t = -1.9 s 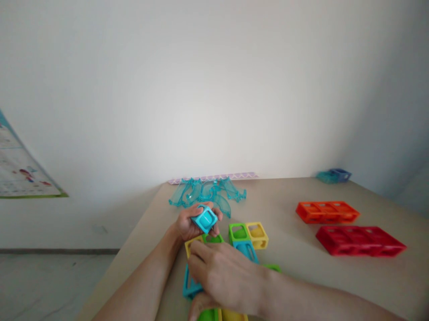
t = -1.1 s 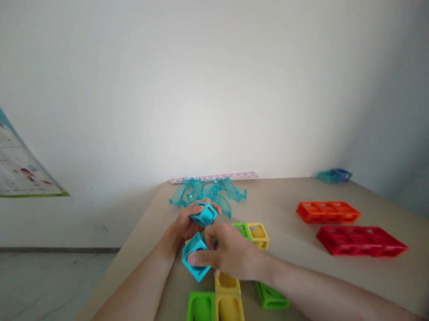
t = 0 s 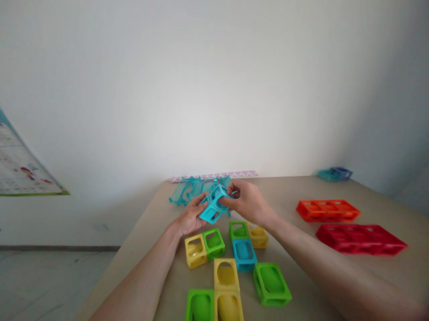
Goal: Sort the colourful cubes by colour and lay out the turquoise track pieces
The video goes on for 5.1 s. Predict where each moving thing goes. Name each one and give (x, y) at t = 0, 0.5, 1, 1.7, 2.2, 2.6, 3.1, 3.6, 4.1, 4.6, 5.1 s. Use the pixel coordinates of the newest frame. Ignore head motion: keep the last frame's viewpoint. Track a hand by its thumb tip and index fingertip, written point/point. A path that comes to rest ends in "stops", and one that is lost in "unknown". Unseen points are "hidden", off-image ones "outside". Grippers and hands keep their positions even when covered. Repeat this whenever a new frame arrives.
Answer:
light blue cube: (210, 212) (208, 210) (208, 212) (204, 207) (198, 205) stops
light blue cube: (219, 198) (217, 196) (223, 194) (212, 197) (209, 196) stops
light blue cube: (245, 255) (245, 255) (245, 255) (245, 255) (241, 262) (231, 249) (229, 249) (229, 249) (229, 249) (227, 252) (233, 257)
green cube: (272, 284) (272, 284) (272, 284) (272, 284) (272, 284) (253, 273) (242, 269) (246, 270) (246, 252) (252, 258) (258, 264)
yellow cube: (258, 235) (258, 235) (258, 235) (258, 235) (258, 235) (258, 235) (258, 235) (258, 235) (258, 235) (258, 235) (244, 224)
left hand: (207, 202)/(210, 196) (205, 198)/(211, 196) (204, 204)/(212, 197) (200, 203)/(205, 193) (196, 200)/(201, 188) (195, 199)/(201, 191) (196, 199)/(202, 193) (195, 200)/(201, 191) (195, 201)/(202, 188) stops
right hand: (223, 199)/(228, 196) (221, 195)/(222, 189) (226, 186)/(225, 193) (225, 199)/(237, 212) (231, 237)/(235, 238) (241, 266)/(227, 240) (236, 293)/(227, 248) (244, 297)/(230, 232) (245, 272)/(229, 229) (235, 253)/(233, 254) (236, 251)/(236, 251)

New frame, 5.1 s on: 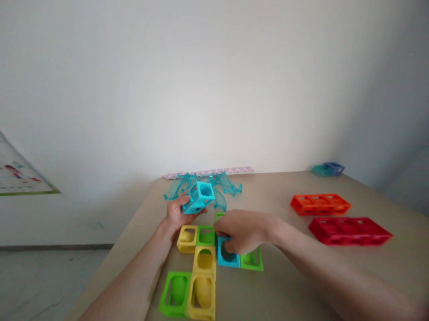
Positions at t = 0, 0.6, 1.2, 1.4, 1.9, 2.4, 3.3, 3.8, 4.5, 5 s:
light blue cube: (203, 193) (203, 192) (202, 193) (202, 193) (201, 193) (200, 189) (201, 196) (203, 198) (205, 204) (210, 196)
light blue cube: (228, 252) (228, 247) (227, 248) (224, 251) (216, 251) (209, 208) (215, 192) (218, 192) (222, 204) (226, 192)
green cube: (252, 259) (247, 256) (228, 267) (219, 263) stops
green cube: (220, 218) (215, 218) (221, 229) stops
green cube: (176, 293) (176, 293) (176, 293) (176, 293) (165, 289) stops
yellow cube: (232, 212) (225, 207) (238, 231) stops
yellow cube: (204, 259) (204, 259) (204, 259) (204, 259) (196, 259) (196, 264) stops
yellow cube: (202, 295) (202, 295) (202, 295) (202, 295) (190, 295) stops
left hand: (190, 197)/(196, 184) (190, 196)/(197, 185) (189, 197)/(196, 187) (189, 196)/(196, 189) (188, 196)/(195, 190) (188, 197)/(194, 185) (195, 194)/(201, 186) (196, 191)/(201, 189) (199, 194)/(206, 193) (192, 188)/(203, 188)
right hand: (231, 246)/(231, 246) (235, 240)/(227, 238) (240, 266)/(226, 246) (226, 267)/(220, 246) (217, 255)/(219, 245) (207, 214)/(213, 207) (224, 196)/(211, 184) (222, 202)/(210, 176) (225, 204)/(207, 194) (228, 195)/(229, 198)

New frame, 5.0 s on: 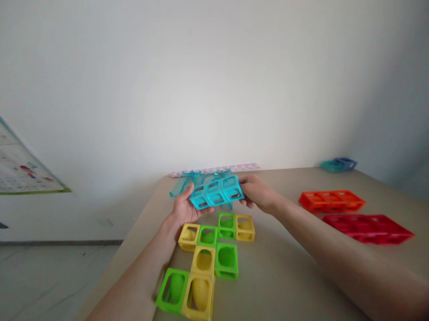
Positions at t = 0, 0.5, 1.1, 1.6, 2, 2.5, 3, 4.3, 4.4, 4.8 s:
light blue cube: (199, 197) (202, 191) (274, 166) (296, 185) (296, 186) (300, 192) (300, 192) (302, 195) stops
light blue cube: (215, 193) (216, 187) (289, 167) (309, 183) (309, 184) (316, 190) (315, 192) (320, 193) stops
light blue cube: (232, 189) (233, 184) (303, 166) (323, 181) (326, 181) (334, 187) (332, 189) (339, 192) stops
row of orange cubes: (332, 201) (332, 201) (332, 201) (332, 201) (332, 201) (332, 201) (332, 201) (347, 214) (346, 214) (340, 213)
left hand: (197, 186)/(209, 186) (200, 188)/(206, 190) (189, 185)/(205, 178) (191, 189)/(205, 180) stops
right hand: (234, 192)/(235, 196) (230, 173)/(228, 179) (294, 168)/(289, 160) (310, 181)/(304, 176) (307, 190)/(302, 179) (311, 200)/(307, 186) (312, 197)/(311, 189) (337, 226)/(325, 208) (336, 231)/(322, 211) (334, 228)/(329, 202)

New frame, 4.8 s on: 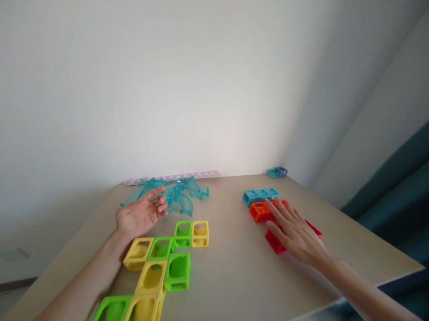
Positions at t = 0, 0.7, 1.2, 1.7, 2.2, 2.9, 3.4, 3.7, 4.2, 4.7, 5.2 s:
green cube: (178, 271) (178, 271) (178, 271) (186, 246) (187, 250) (189, 250) (190, 250) (192, 247) (198, 244) (198, 230) (199, 230)
green cube: (160, 249) (160, 249) (160, 249) (163, 239) (162, 242) (163, 242) (163, 242) (165, 239) (172, 235) (171, 224) (178, 224)
green cube: (183, 234) (183, 234) (183, 225) (186, 211) (183, 226) (183, 220) (186, 222) (187, 225) (190, 224) (195, 211) (188, 207)
green cube: (112, 311) (112, 311) (112, 311) (136, 309) (132, 315) (131, 315) (132, 316) (138, 311) (153, 303) (135, 289) (142, 286)
yellow cube: (137, 253) (137, 253) (137, 253) (143, 252) (141, 255) (141, 255) (142, 255) (144, 254) (153, 250) (153, 241) (157, 239)
yellow cube: (200, 234) (200, 234) (200, 222) (203, 215) (199, 221) (200, 216) (203, 217) (204, 218) (206, 216) (212, 208) (205, 211)
yellow cube: (151, 276) (151, 276) (151, 276) (164, 258) (162, 264) (162, 265) (162, 264) (165, 260) (174, 255) (167, 244) (172, 243)
yellow cube: (143, 309) (143, 309) (143, 309) (165, 291) (164, 299) (162, 300) (163, 299) (167, 293) (179, 284) (162, 275) (167, 274)
left hand: (145, 201)/(162, 190) (146, 201)/(163, 190) (170, 219)/(183, 207) (174, 228)/(185, 204) (176, 228)/(188, 213) (171, 234)/(187, 210) (167, 242)/(189, 212) (167, 239)/(186, 206) (174, 229)/(176, 230) (175, 215)/(177, 218) (179, 216)/(176, 219)
right hand: (269, 223)/(266, 202) (237, 240)/(232, 211) (192, 233)/(186, 213) (194, 212)/(194, 205) (194, 223)/(190, 213) (195, 210)/(198, 213) (200, 201)/(200, 213) (201, 213)/(197, 209) (204, 217)/(202, 211) (211, 212)/(217, 205) (204, 210)/(206, 205)

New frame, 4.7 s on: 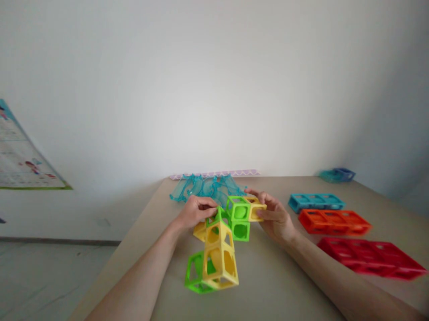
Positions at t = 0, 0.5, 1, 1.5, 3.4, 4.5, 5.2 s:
green cube: (241, 229) (242, 230) (240, 229) (240, 230) (257, 232) hidden (252, 234)
green cube: (217, 219) (224, 220) (219, 222) (218, 222) (225, 216) hidden (235, 229)
green cube: (239, 210) (231, 205) (235, 207) (235, 210) (223, 204) hidden (231, 213)
green cube: (198, 272) (204, 271) (205, 276) (203, 280) (229, 286) hidden (254, 310)
yellow cube: (255, 209) (248, 211) (253, 212) (251, 217) (258, 209) (253, 209) (265, 208)
yellow cube: (219, 237) (224, 238) (222, 240) (222, 240) (231, 234) hidden (242, 248)
yellow cube: (221, 267) (225, 267) (229, 269) (228, 269) (237, 264) hidden (245, 282)
left hand: (218, 211)/(219, 214) (221, 212)/(218, 214) (223, 215)/(216, 218) (220, 212)/(218, 207) (215, 214)/(219, 202) unknown
right hand: (256, 213)/(263, 207) (248, 210)/(249, 205) (255, 207)/(257, 205) (246, 222)/(252, 213) (259, 199)/(255, 197) (253, 202)/(252, 202) (269, 206)/(272, 202)

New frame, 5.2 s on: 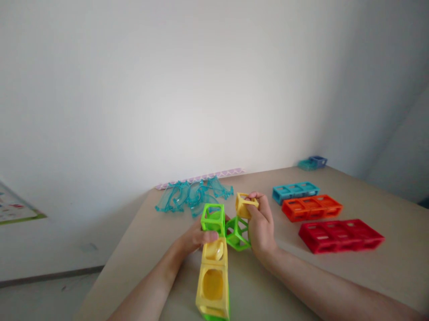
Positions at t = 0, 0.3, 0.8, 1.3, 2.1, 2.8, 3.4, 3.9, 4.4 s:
green cube: (238, 234) (244, 240) (211, 225) (219, 224) (229, 218) (227, 209) (227, 218) (226, 218) (222, 215)
green cube: (214, 233) (219, 238) (191, 225) (199, 223) (206, 227) hidden hidden hidden hidden
green cube: (213, 217) (219, 224) (188, 202) (196, 204) (203, 213) (204, 213) (205, 215) (203, 216) (200, 214)
green cube: (220, 316) (211, 305) (200, 291) (200, 305) (201, 303) hidden hidden hidden (220, 292)
yellow cube: (246, 206) (251, 200) (239, 225) (237, 236) (243, 224) (245, 215) (247, 218) (245, 216) (242, 214)
yellow cube: (214, 252) (222, 263) (189, 248) (199, 244) (202, 247) (208, 246) (208, 249) (207, 249) (206, 246)
yellow cube: (213, 288) (221, 299) (180, 281) (198, 277) (196, 280) (210, 279) (209, 283) (207, 283) (206, 280)
left hand: (216, 237)/(229, 220) (222, 247)/(237, 232) (196, 217)/(206, 209) (203, 212)/(208, 202) (206, 227)/(209, 211) (213, 227)/(211, 211) (214, 232)/(218, 213) (214, 232)/(219, 214) (211, 228)/(215, 211)
right hand: (249, 203)/(252, 199) (253, 199)/(256, 194) (240, 222)/(228, 213) (244, 238)/(223, 225) (248, 228)/(236, 223) (246, 222)/(236, 200) (246, 221)/(233, 205) (245, 217)/(234, 205) (245, 215)/(238, 205)

